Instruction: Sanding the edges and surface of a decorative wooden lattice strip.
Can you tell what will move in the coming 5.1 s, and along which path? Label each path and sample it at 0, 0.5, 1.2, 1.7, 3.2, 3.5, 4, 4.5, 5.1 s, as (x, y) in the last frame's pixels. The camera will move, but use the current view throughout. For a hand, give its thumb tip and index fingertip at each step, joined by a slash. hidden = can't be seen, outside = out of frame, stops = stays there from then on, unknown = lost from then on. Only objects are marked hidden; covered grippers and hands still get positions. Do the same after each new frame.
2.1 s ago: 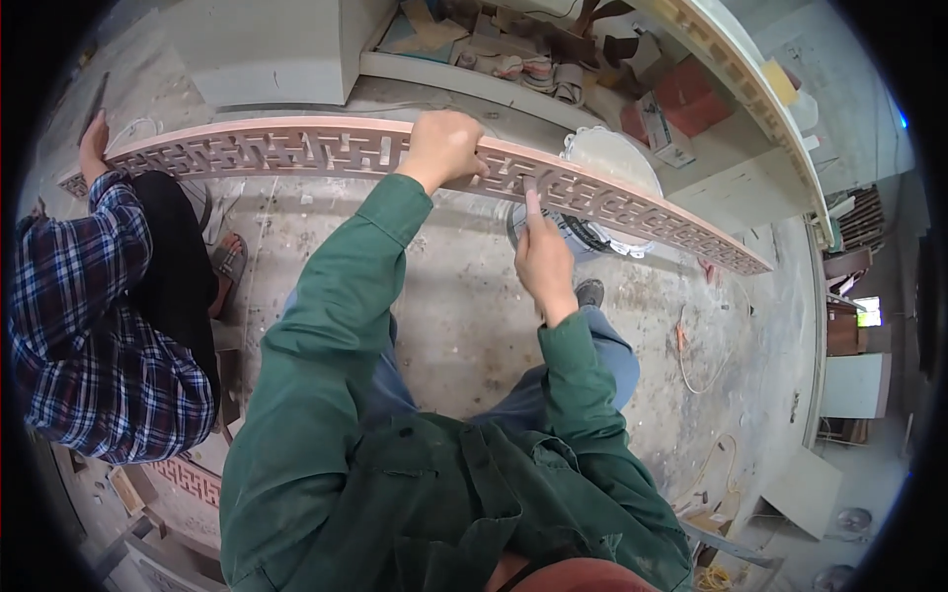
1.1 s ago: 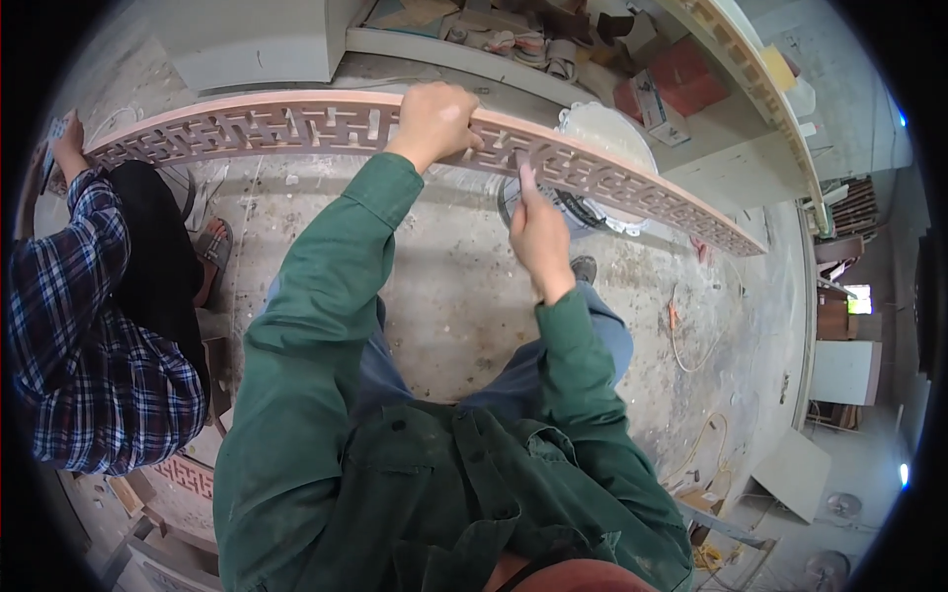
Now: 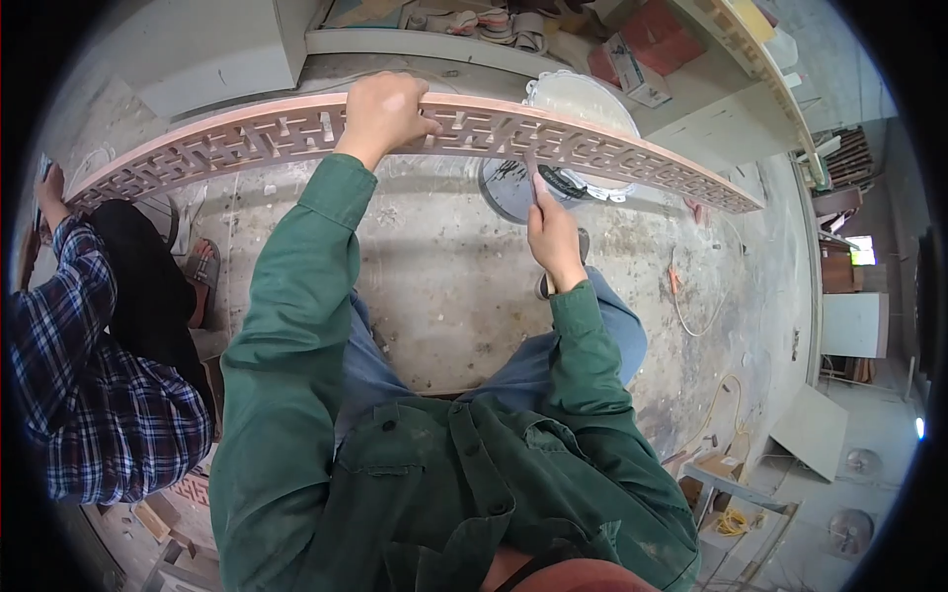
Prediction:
sanding stick: (536, 186) (538, 183) (530, 180) (549, 176) (530, 189) (543, 190) (556, 184) (547, 186) (533, 177)
right hand: (534, 209)/(536, 175) (536, 216)/(540, 174) (527, 201)/(531, 166) (538, 195)/(544, 162) (532, 218)/(532, 190) (547, 211)/(546, 178) (554, 205)/(557, 174) (543, 199)/(549, 171) (528, 191)/(538, 166)

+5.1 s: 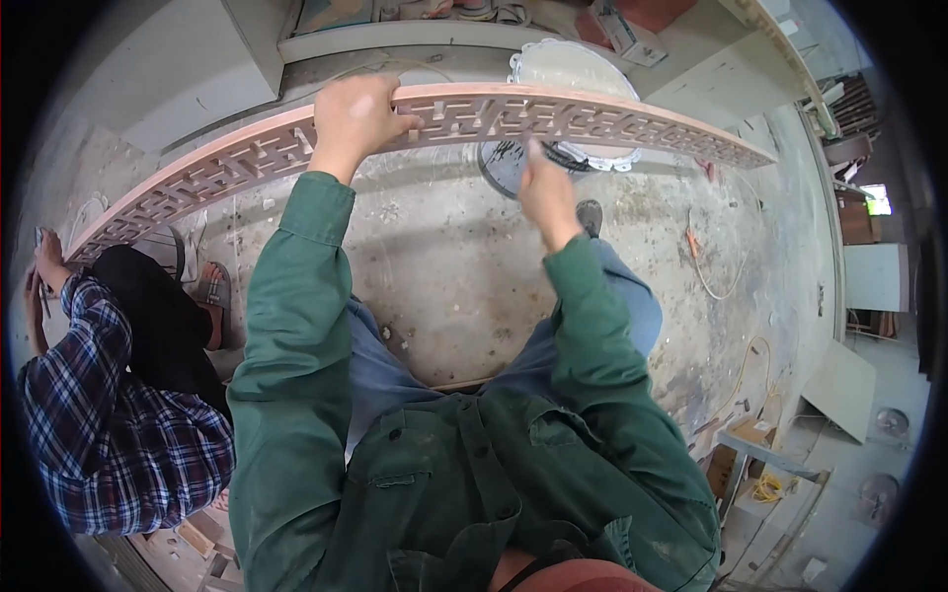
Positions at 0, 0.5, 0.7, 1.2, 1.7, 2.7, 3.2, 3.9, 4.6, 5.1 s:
sanding stick: (532, 155) (532, 163) (553, 159) (544, 164) (550, 155) (491, 172) (483, 144) (496, 141) (445, 133) (482, 127)
long wooden lattice strip: (440, 114) (439, 116) (446, 112) (444, 114) (444, 109) (413, 116) (407, 117) (408, 118) (400, 116) (401, 114)
left hand: (417, 124)/(390, 103) (415, 123)/(389, 103) (418, 123)/(391, 103) (421, 122)/(390, 104) (416, 121)/(390, 102) (392, 118)/(378, 92) (433, 130)/(458, 99) (425, 125)/(438, 95) (394, 109)/(378, 96) (393, 115)/(370, 104)
right hand: (528, 172)/(535, 143) (533, 179)/(537, 146) (546, 172)/(548, 147) (544, 176)/(548, 149) (545, 166)/(548, 139) (494, 199)/(493, 163) (487, 165)/(484, 123) (499, 165)/(494, 120) (448, 161)/(445, 114) (483, 147)/(480, 106)

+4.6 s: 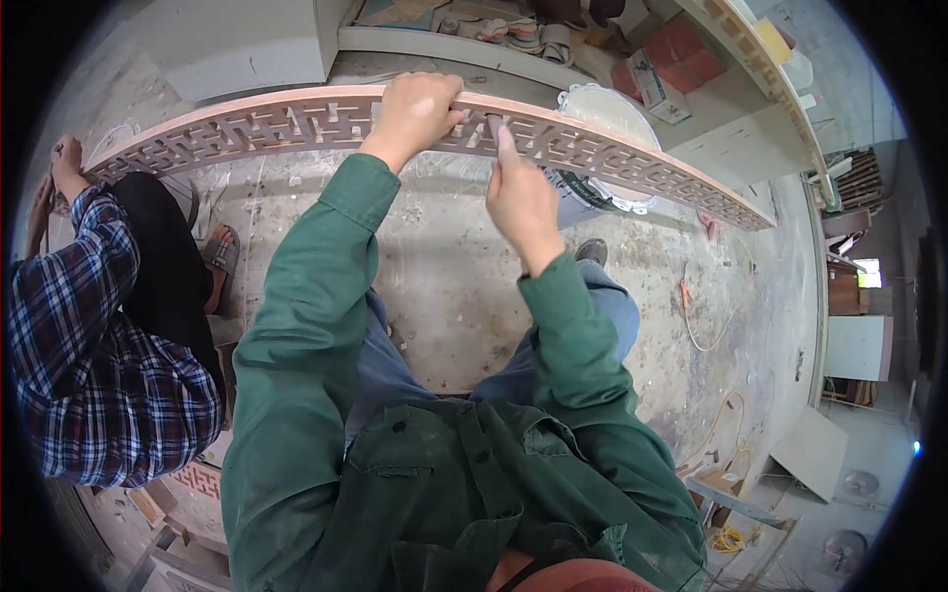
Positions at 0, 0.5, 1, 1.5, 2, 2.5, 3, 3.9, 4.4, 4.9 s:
sanding stick: (501, 148) (534, 149) (517, 168) (514, 179) (511, 187) (504, 175) (505, 166) (488, 166) (499, 174) (495, 170)
left hand: (459, 116)/(448, 99) (456, 121)/(439, 105) (454, 120)/(436, 103) (455, 118)/(438, 104) (458, 121)/(437, 105) (456, 119)/(434, 101) (454, 118)/(437, 101) (455, 118)/(433, 101) (448, 123)/(405, 102) (440, 119)/(410, 97)
right hand: (499, 173)/(504, 131) (533, 167)/(536, 131) (512, 186)/(519, 153) (509, 153)/(497, 142) (511, 161)/(500, 154) (503, 197)/(506, 165) (499, 176)/(506, 144) (489, 188)/(492, 151) (497, 194)/(499, 156) (495, 196)/(497, 166)

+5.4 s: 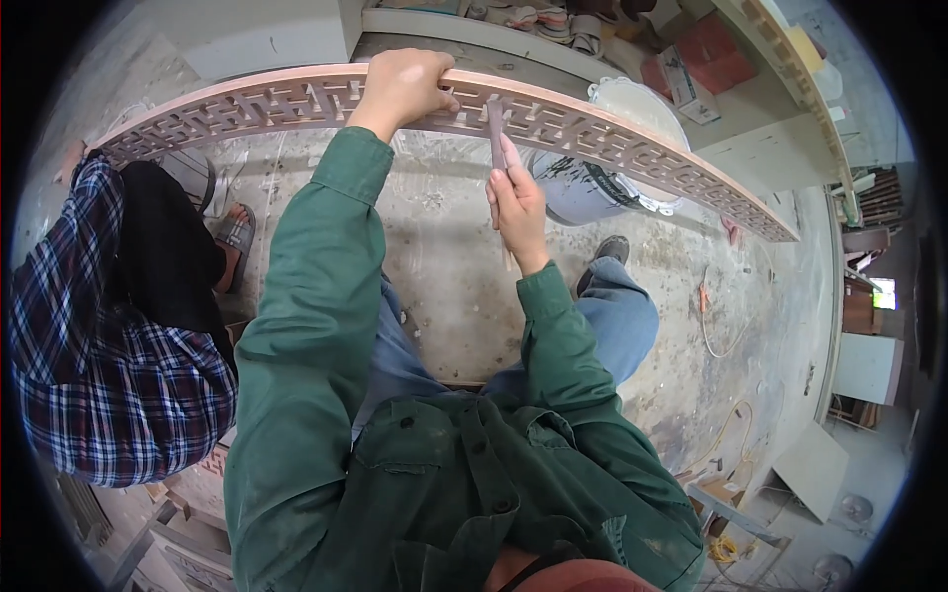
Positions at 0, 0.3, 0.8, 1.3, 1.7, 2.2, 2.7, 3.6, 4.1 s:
sanding stick: (499, 160) (488, 174) (495, 184) (498, 151) (490, 142) (487, 145) (489, 134) (488, 128) (486, 122)
right hand: (493, 173)/(498, 137) (490, 171)/(487, 142) (501, 161)/(474, 160) (492, 163)/(499, 165) (485, 149)/(491, 153) (479, 170)/(487, 171) (478, 151)/(485, 160) (476, 134)/(481, 144) (477, 140)/(482, 149)

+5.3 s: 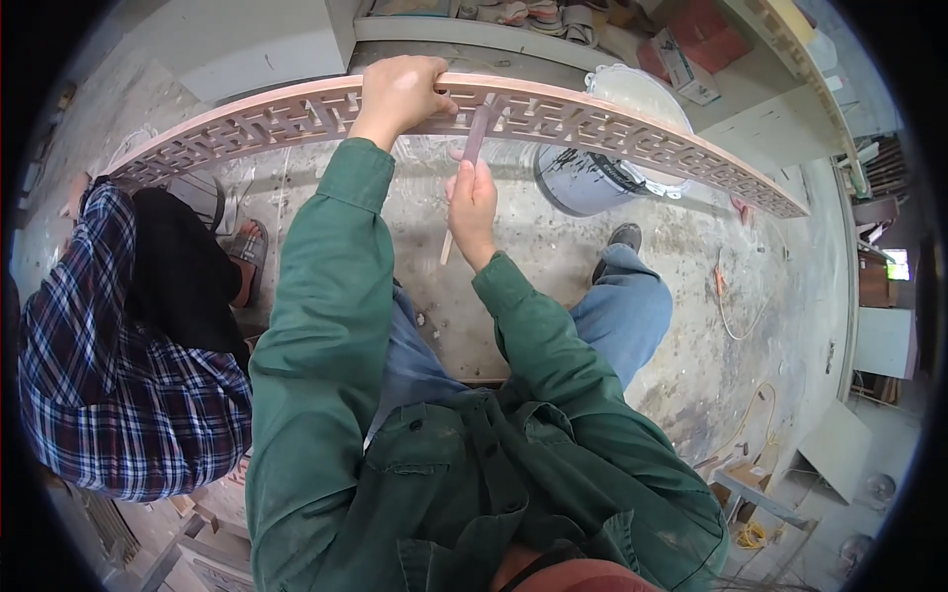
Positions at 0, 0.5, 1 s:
right hand: (465, 163)/(451, 156) (461, 151)/(456, 163) (471, 137)/(454, 149)

